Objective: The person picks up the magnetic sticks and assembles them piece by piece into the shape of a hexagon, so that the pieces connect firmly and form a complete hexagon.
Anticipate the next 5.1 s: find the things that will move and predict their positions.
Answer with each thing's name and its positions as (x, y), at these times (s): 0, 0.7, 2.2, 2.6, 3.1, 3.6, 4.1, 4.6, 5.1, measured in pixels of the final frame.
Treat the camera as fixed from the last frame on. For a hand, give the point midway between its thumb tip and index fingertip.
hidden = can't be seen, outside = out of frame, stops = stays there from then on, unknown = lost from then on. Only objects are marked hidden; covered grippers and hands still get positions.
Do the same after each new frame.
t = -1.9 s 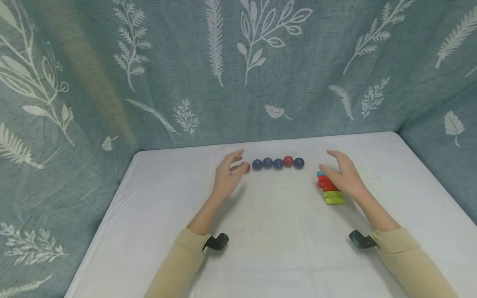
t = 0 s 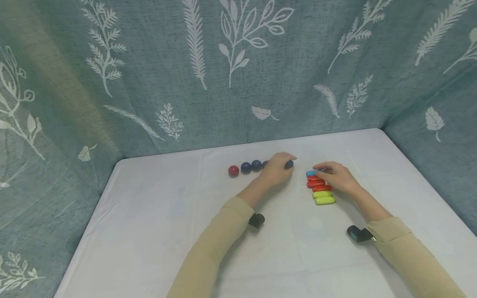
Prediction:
dark blue magnetic ball: (289, 165) (289, 166) (275, 195) (259, 208) (241, 225) (232, 232) stops
light blue magnetic stick: (313, 173) (313, 173) (313, 173) (313, 173) (313, 173) (312, 173) (311, 170) (303, 169) (290, 179)
left hand: (283, 163) (282, 166) (267, 194) (253, 207) (234, 224) (226, 229) stops
right hand: (303, 170) (304, 170) (301, 171) (300, 171) (301, 171) (302, 172) (298, 170) (288, 169) (276, 179)

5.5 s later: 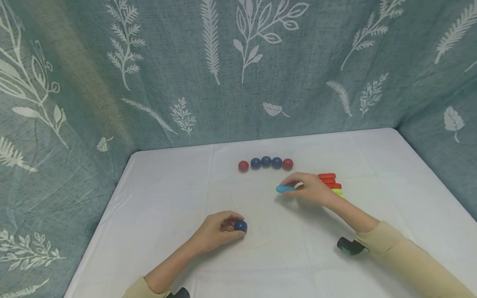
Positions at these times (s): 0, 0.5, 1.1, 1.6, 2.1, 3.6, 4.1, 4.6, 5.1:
light blue magnetic stick: (285, 189) (268, 208) (258, 219) (258, 219) (258, 220) (258, 220) (258, 219) (258, 220) (259, 217)
red magnetic ball: (288, 164) (288, 164) (288, 164) (288, 164) (287, 164) (280, 194) (275, 210) (273, 213) (272, 212)
left hand: (234, 224) (235, 223) (236, 223) (237, 224) (237, 224) (237, 224) (237, 224) (239, 222) (257, 215)
right hand: (271, 189) (253, 208) (245, 220) (252, 194) (275, 162) (267, 194) (262, 210) stops

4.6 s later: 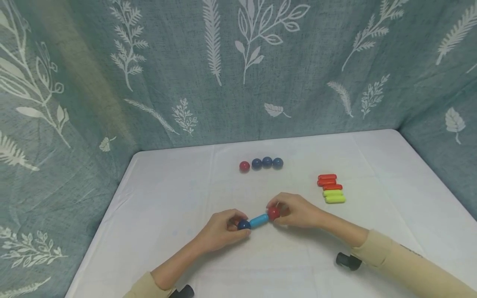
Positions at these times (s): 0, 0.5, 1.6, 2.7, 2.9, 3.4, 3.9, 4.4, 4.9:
dark blue magnetic ball: (278, 163) (278, 163) (279, 164) (283, 205) (284, 204) (288, 193) (295, 177) stops
left hand: (239, 222) (258, 215) (257, 216) unknown
right hand: (261, 213) (260, 212) (268, 163) (273, 205) (272, 205) (276, 194) (284, 176) (291, 171) (317, 174)

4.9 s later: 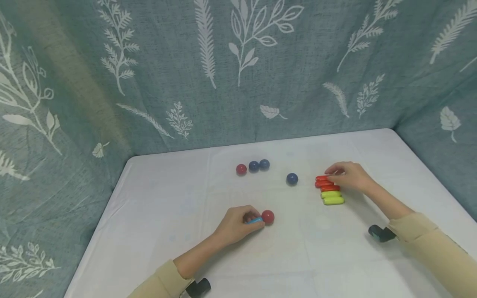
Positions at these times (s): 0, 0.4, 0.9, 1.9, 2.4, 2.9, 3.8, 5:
red magnetic ball: (268, 217) (268, 217) (267, 217) (267, 216) (263, 217) (256, 217) (251, 217) hidden
dark blue magnetic ball: (292, 179) (292, 179) (292, 179) (292, 179) (292, 179) (290, 185) (287, 196) (276, 209)
red magnetic stick: (323, 178) (322, 175) (311, 180) (281, 211) (277, 214) (271, 214) (266, 213) (262, 215)
left hand: (252, 219) (252, 219) (252, 219) (251, 219) (256, 213) (257, 217) (252, 215) (260, 211)
right hand: (314, 176) (312, 175) (301, 181) (271, 211) (267, 214) (263, 185) (272, 197) (262, 207)

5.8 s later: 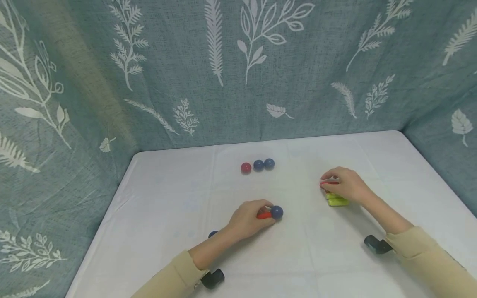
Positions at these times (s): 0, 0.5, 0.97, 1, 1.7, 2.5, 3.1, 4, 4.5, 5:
dark blue magnetic ball: (214, 236) (213, 237) (213, 235) (213, 235) (213, 236) (211, 238) (209, 238) (208, 239) (207, 240) (202, 241)
dark blue magnetic ball: (277, 213) (275, 213) (276, 212) (276, 212) (276, 213) (274, 212) (273, 212) (272, 212) (271, 213) (266, 213)
red magnetic stick: (329, 183) (326, 184) (303, 195) (301, 197) (292, 207) (290, 210) (288, 210) (287, 211) (286, 210) (281, 211)
right hand: (310, 182) (308, 184) (288, 195) (286, 196) (275, 208) (274, 209) (277, 196) (263, 162) (259, 163) (260, 170)

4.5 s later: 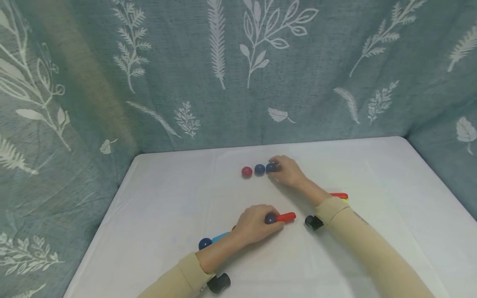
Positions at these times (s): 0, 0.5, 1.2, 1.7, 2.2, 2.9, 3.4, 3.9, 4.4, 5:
dark blue magnetic ball: (205, 244) (199, 246) (189, 251) (185, 253) (185, 253) (184, 254) (183, 255) (181, 255) stops
light blue magnetic stick: (220, 238) (214, 238) (205, 242) (200, 244) (199, 244) (201, 245) (201, 245) (199, 245) (196, 247) (196, 247)
red magnetic ball: (234, 228) (229, 229) (218, 232) hidden hidden (218, 234) (217, 236) (215, 236) stops
dark blue magnetic ball: (271, 219) (266, 219) (254, 219) (249, 219) (249, 217) hidden hidden hidden hidden hidden
red magnetic stick: (286, 217) (281, 218) (269, 216) (264, 215) (264, 214) (267, 214) (267, 216) (264, 216) stops
dark blue magnetic ball: (271, 168) (273, 173) (278, 194) (278, 204) (277, 206) (277, 209) (277, 212) (275, 212) stops
left hand: (271, 218) (266, 219) (255, 218) (250, 217) (250, 216) (264, 210) (264, 212) (262, 212) stops
right hand: (260, 167) (261, 174) (266, 195) (266, 204) (265, 208) (265, 208) (279, 200) (304, 191) (317, 193) (320, 195)

